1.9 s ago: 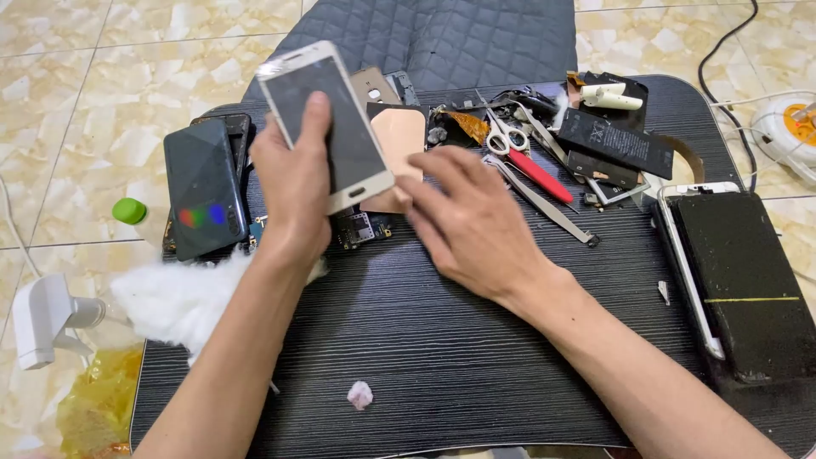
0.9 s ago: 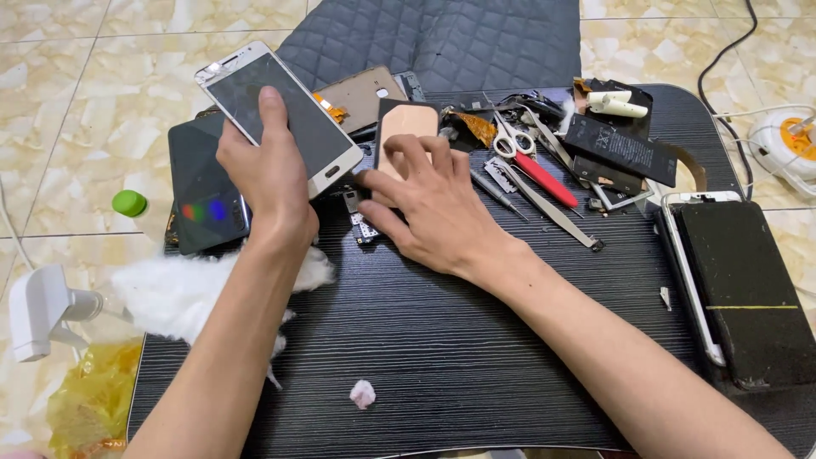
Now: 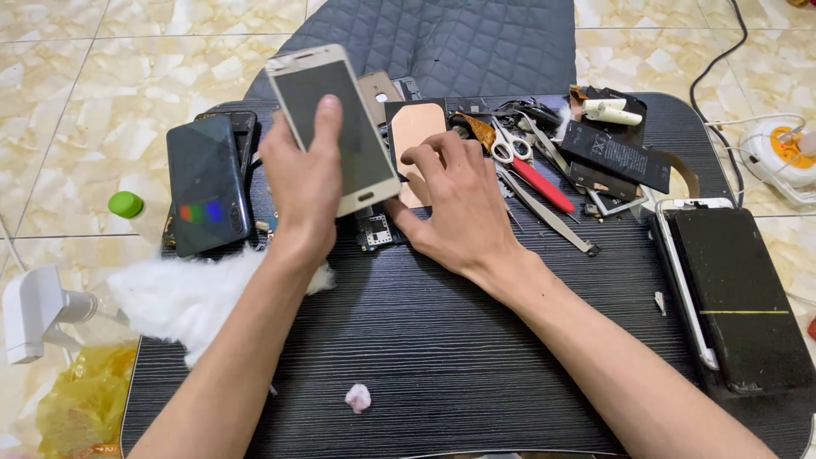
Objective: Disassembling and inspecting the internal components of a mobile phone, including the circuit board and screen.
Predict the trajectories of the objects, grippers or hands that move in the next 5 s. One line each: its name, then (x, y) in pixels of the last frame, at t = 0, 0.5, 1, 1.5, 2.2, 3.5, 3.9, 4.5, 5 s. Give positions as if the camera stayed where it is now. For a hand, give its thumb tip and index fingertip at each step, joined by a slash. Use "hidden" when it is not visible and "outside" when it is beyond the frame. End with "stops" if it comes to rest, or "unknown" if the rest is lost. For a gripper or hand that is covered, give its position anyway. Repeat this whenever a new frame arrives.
gold smartphone with cracked screen: (334, 130) (346, 142) (307, 129) (312, 132) (441, 161) (579, 151) (782, 284) (786, 325) (754, 303)
copper foil sheet with black border: (416, 135) (415, 137) (416, 141) (416, 143) hidden (434, 164) (434, 164) (434, 164) (450, 173)
left hand: (334, 99)/(336, 118) (343, 116)/(352, 132) (296, 99)/(313, 116) (301, 105)/(317, 121) (450, 149)/(411, 132) (529, 210)/(559, 159) (690, 287)/(766, 274) (683, 287)/(747, 292) (447, 146)/(466, 141)
right hand: (394, 200)/(405, 162) (412, 201)/(404, 167) (417, 178)/(410, 168) (412, 190)/(405, 178) (457, 165)/(464, 146) (419, 284)/(409, 274) (404, 302)/(407, 282) (390, 293)/(405, 270) (470, 195)/(480, 197)

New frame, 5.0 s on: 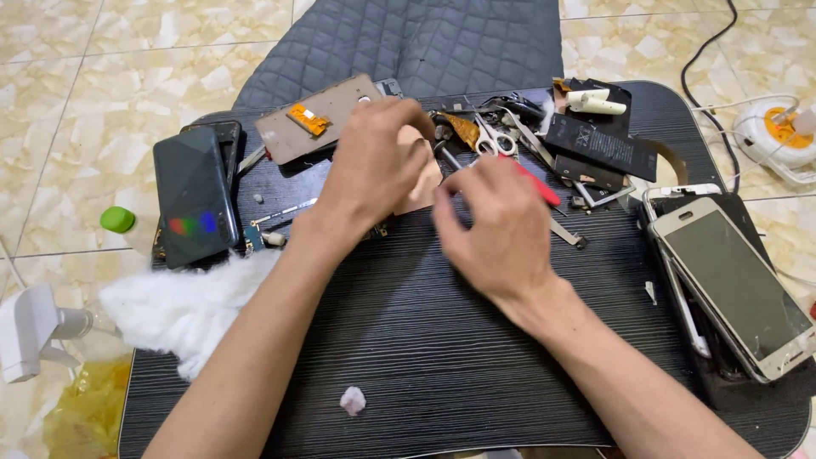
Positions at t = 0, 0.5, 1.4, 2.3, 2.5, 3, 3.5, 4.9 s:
copper foil sheet with black border: (418, 172) (403, 155) (385, 161) (310, 121) (310, 123) (321, 127) (303, 123) (303, 123)
blue circuit board: (287, 214) (287, 214) (287, 214) (287, 214) (287, 214) (335, 230) (394, 164) (388, 173)
silver precision screwdriver: (450, 159) (452, 160) (465, 159) (454, 159) (452, 167) (452, 167) hidden (453, 138)
left hand: (415, 145)/(433, 139) (413, 170)/(406, 161) (340, 134)/(342, 103) (260, 124)/(266, 112) (268, 129)/(267, 118) (300, 128)/(305, 117) (405, 172)/(393, 173) (379, 156)/(376, 135)
right hand: (439, 193)/(450, 194) (462, 173)/(470, 171) (475, 169)/(485, 165) (468, 169)/(479, 165) (452, 168)/(461, 151) (353, 251)/(348, 220) (409, 164)/(414, 173) (471, 152)/(477, 151)

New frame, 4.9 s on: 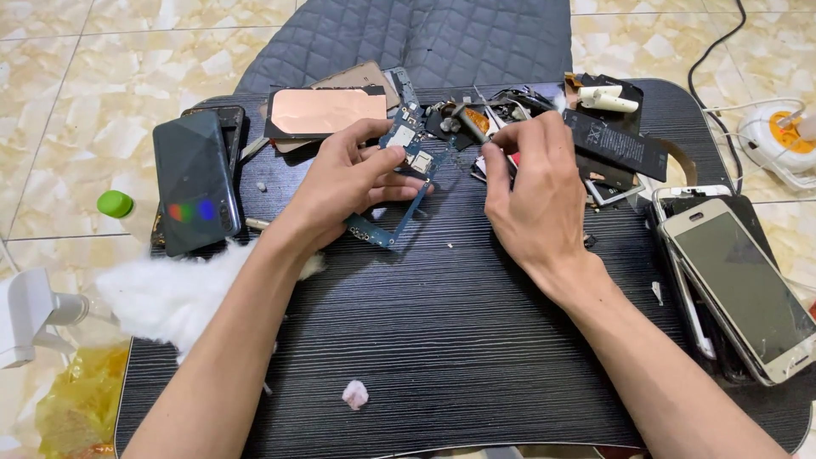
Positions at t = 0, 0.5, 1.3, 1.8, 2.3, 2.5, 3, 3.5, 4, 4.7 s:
blue circuit board: (402, 166) (401, 165) (396, 163) (396, 161) (397, 158) (393, 155) (390, 151) stops
silver precision screwdriver: (477, 130) (493, 138) (487, 139) (487, 146) (471, 155) (443, 162) (442, 179) (425, 172) (418, 165) (424, 168)
left hand: (395, 148)/(391, 126) (393, 145)/(394, 126) (391, 137)/(401, 132) (387, 134)/(394, 130) (385, 130)/(388, 127) (380, 127)/(380, 125) (369, 125)/(366, 120) (367, 123)/(365, 126) (367, 124)/(369, 127) (371, 126)/(366, 120)
right hand: (490, 146)/(497, 145) (483, 140)/(556, 68) (485, 137)/(528, 110) (473, 148)/(509, 128) (460, 157)/(490, 154) (449, 171)/(471, 176) (437, 174)/(424, 164) (430, 180)/(419, 166) (431, 180)/(417, 164) (429, 178)/(423, 162)

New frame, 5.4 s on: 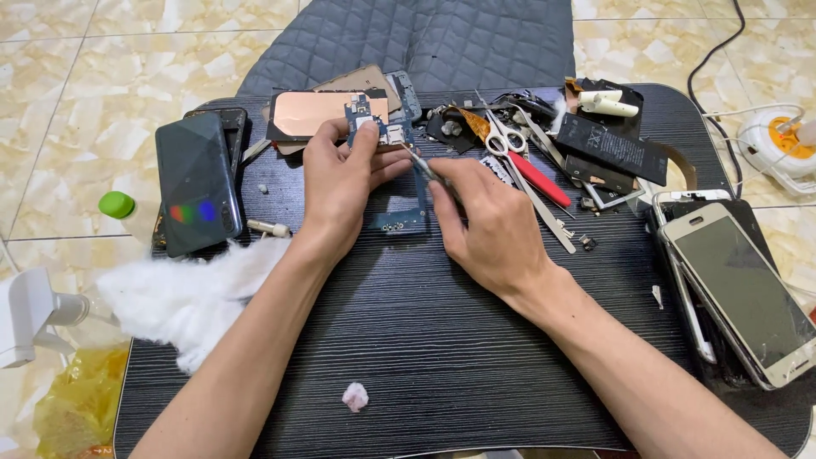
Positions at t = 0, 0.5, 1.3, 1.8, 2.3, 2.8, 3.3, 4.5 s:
blue circuit board: (388, 144) (409, 159) (410, 159) (410, 157) (415, 150) (412, 149) (413, 151) (390, 129)
silver precision screwdriver: (431, 173) (450, 168) (453, 170) (454, 172) (444, 178) (447, 167) (438, 177) (461, 146)
left hand: (366, 123)/(366, 122) (381, 126)/(401, 123) (378, 127)/(407, 124) (377, 135)/(408, 124) (375, 135)/(397, 117) (374, 135)/(400, 118) (375, 132)/(401, 115) (349, 123)/(365, 104)
right hand: (435, 182)/(426, 165) (450, 166)/(441, 154) (453, 167)/(440, 157) (457, 164)/(441, 157) (441, 174)/(427, 167) (447, 168)/(437, 154) (440, 177)/(425, 168) (470, 159)/(443, 139)

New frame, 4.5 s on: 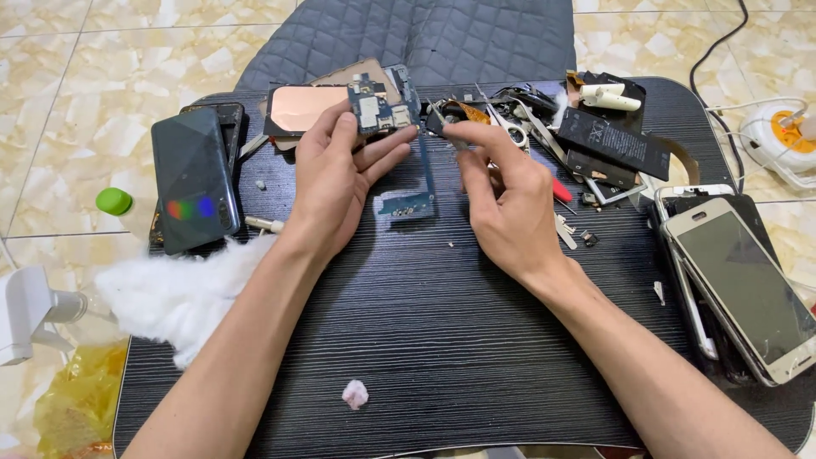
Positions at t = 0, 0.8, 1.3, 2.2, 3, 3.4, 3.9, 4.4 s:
blue circuit board: (388, 124) (369, 115) (371, 119) (370, 118) (343, 110) (308, 109) (304, 116) (381, 102)
glossy dark teal phone back: (195, 179) (195, 179) (195, 179) (195, 179) (195, 179) (195, 179) (195, 179) (181, 196)
left hand: (346, 118)/(363, 99) (336, 98)/(362, 118) (344, 102)/(372, 126) (351, 100)/(371, 108) (306, 99)/(302, 103) (290, 111)/(265, 111) (321, 149)/(275, 110) (279, 167)/(219, 123)
right hand: (468, 153)/(441, 134) (450, 169)/(441, 171) (457, 159)/(445, 167) (456, 162)/(443, 168) (475, 140)/(459, 148) (467, 146)/(452, 153) (464, 152)/(449, 155) (461, 156)/(448, 159)

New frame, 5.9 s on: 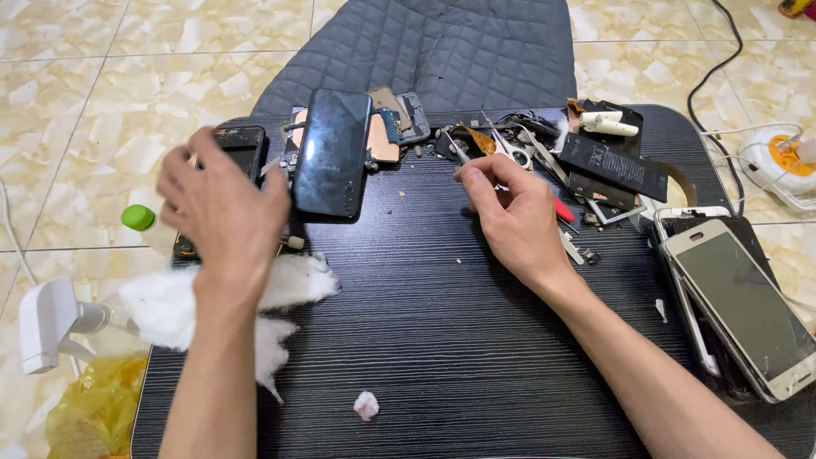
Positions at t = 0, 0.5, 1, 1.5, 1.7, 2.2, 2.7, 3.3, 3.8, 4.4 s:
silver precision screwdriver: (462, 156) (459, 155) (528, 150) (535, 162) (554, 148) (509, 155) (454, 164) (426, 171) (421, 174) (408, 181)
black phone frame: (232, 166) (210, 171) (436, 221) (450, 216) (447, 215) (436, 212) (417, 219) (402, 219) (396, 219) (395, 222)
left hand: (275, 172)/(216, 134) (247, 188)/(179, 160) (424, 267)/(415, 152) (436, 260)/(437, 159) (437, 252)/(430, 159) (430, 252)/(394, 152) (419, 254)/(397, 173) (420, 252)/(399, 187) (419, 254)/(403, 192) (411, 250)/(400, 189)
right hand: (469, 172)/(455, 176) (462, 176)/(452, 179) (498, 164)/(505, 139) (512, 156)/(523, 126) (536, 147)/(535, 126) (489, 163)/(485, 146) (444, 176)/(486, 108) (419, 186)/(450, 117) (415, 190)/(439, 121) (396, 199)/(414, 145)

